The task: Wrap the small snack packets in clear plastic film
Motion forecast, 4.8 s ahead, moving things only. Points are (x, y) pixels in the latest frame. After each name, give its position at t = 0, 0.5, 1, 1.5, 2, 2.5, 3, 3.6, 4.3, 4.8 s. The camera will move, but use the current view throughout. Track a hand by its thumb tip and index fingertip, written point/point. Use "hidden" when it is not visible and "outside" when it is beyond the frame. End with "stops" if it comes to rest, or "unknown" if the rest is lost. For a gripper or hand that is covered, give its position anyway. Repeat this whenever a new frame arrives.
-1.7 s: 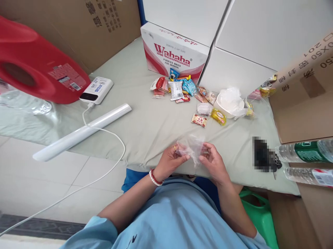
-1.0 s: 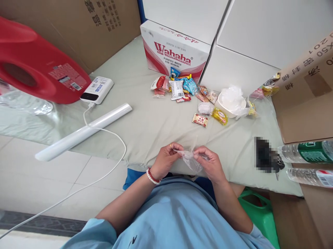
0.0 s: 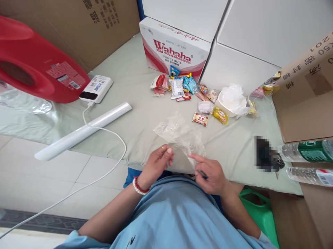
clear plastic film sheet: (180, 137) (188, 149) (179, 144) (194, 139) (196, 139) (184, 143) (180, 142) (173, 143) (178, 144) (183, 143)
left hand: (173, 149)/(172, 154) (190, 154)/(188, 156) (152, 146)/(146, 143) (179, 141)/(170, 128) (175, 129)/(172, 129) (155, 137)/(154, 140) (155, 142)/(155, 143) (153, 141)/(154, 143) (155, 140)/(156, 141) (156, 141)/(157, 142)
right hand: (196, 173)/(194, 177) (196, 146)/(206, 130) (204, 142)/(205, 141) (202, 146)/(200, 147) (205, 151)/(204, 153) (212, 151)/(210, 148) (182, 160)/(182, 162) (187, 160)/(184, 153) (197, 168)/(196, 170) (201, 164)/(198, 164)

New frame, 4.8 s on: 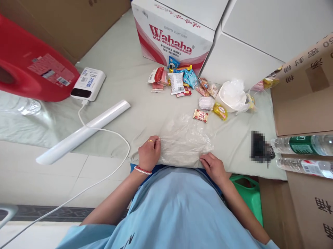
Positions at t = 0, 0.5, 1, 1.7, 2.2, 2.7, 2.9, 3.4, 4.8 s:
white snack packet with dark printed front: (176, 83) (176, 83) (176, 83) (176, 83) (176, 83) (182, 134) (189, 140) (189, 140) hidden
light blue snack packet: (190, 79) (190, 79) (190, 79) (190, 79) (190, 79) (190, 79) (190, 79) (191, 75) (186, 140)
left hand: (159, 139)/(159, 139) (160, 140)/(160, 140) (157, 147)/(152, 139) (171, 143)/(171, 130) stops

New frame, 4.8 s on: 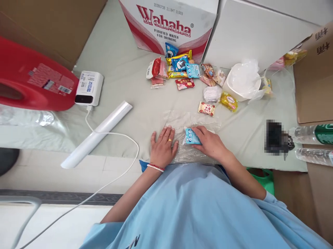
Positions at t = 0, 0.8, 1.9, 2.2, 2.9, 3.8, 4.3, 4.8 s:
clear plastic film sheet: (195, 139) (193, 138) (195, 129) (192, 130) (193, 131) (194, 135) (192, 135) (192, 138)
left hand: (177, 141)/(176, 128) (176, 144)/(174, 129) (156, 126)/(154, 122) (187, 138)/(190, 133) (189, 134)/(187, 130) (189, 137)/(192, 132) (185, 139)/(186, 142) (168, 119)/(170, 121)
right hand: (194, 144)/(191, 128) (211, 153)/(204, 144) (223, 127)/(219, 124) (198, 120)/(197, 111) (193, 139)/(188, 140) (190, 120)/(194, 124) (191, 139)/(182, 135) (190, 141)/(180, 141)

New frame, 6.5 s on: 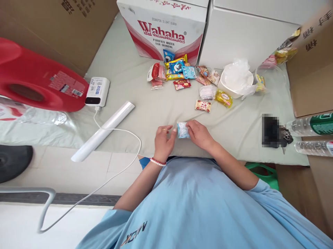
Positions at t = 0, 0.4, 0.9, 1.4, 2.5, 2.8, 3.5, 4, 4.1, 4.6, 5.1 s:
clear plastic film sheet: (183, 130) (200, 128) (293, 71) (266, 80) (272, 79) stops
white snack packet with dark printed front: hidden (200, 128) (293, 71) (266, 80) (272, 79) stops
clear plastic film sheet: hidden hidden hidden hidden (198, 127) (193, 134) (200, 133) (205, 144) (205, 140) (204, 143) (201, 139)
left hand: (177, 131)/(176, 129) (205, 145)/(208, 144) (176, 145)/(182, 141) (176, 144)/(181, 141) (192, 136)/(192, 132) (196, 135)/(193, 139) (196, 141)/(192, 141) (200, 140)/(200, 139) (197, 138)/(197, 137) (202, 142)/(199, 137) (199, 140)/(198, 140)
right hand: (189, 128)/(185, 128) (206, 130)/(202, 126) (302, 72)/(293, 74) (275, 69)/(273, 75) (205, 123)/(206, 126) (201, 136)/(202, 129) (212, 132)/(214, 132) (211, 134)/(211, 135) (211, 132)/(212, 133) (209, 137)/(209, 138) (206, 135)/(202, 131)

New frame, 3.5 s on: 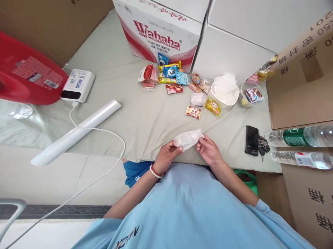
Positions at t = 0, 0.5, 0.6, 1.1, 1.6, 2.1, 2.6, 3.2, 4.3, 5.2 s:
clear plastic film sheet: (188, 139) (193, 150) (193, 147) (193, 150) (190, 145) (186, 135) (190, 141) (183, 141) (185, 133) (175, 137)
left hand: (183, 148)/(180, 148) (187, 147)/(188, 146) (185, 144)/(185, 143) (189, 148)/(187, 143) (186, 147)/(185, 146) (170, 137)/(167, 139) (181, 142)/(178, 142) (170, 138)/(168, 138) (169, 135)/(167, 129) (149, 130)/(157, 130)
right hand: (199, 139)/(201, 139) (198, 141)/(199, 142) (199, 140)/(200, 140) (196, 145)/(196, 145) (193, 142)/(190, 137) (197, 136)/(197, 137) (203, 142)/(198, 145) (202, 133)/(203, 134) (186, 140)/(183, 142) (192, 134)/(194, 137)

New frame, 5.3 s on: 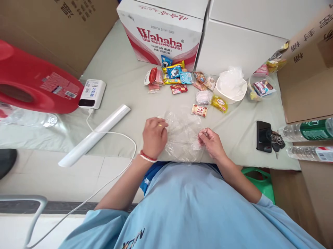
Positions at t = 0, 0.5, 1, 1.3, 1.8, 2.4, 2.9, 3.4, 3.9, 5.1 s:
red and white snack packet: (152, 75) (152, 75) (152, 75) (152, 75) (150, 80) (179, 128) (180, 126) (179, 132) (179, 132) hidden
light blue snack packet: (186, 77) (186, 77) (186, 77) (186, 77) (186, 77) (186, 77) (186, 77) (186, 77) (185, 85) (179, 131)
left hand: (166, 130)/(172, 127) (179, 140)/(180, 126) (166, 140)/(166, 127) stops
right hand: (199, 133)/(201, 136) (216, 133)/(216, 132) (192, 125)/(190, 123) (175, 91)/(172, 87) (155, 80)/(153, 80) (188, 122)/(183, 124) (186, 133)/(174, 125) (185, 97)/(180, 91) (186, 87)/(184, 87) (183, 138)/(175, 123)

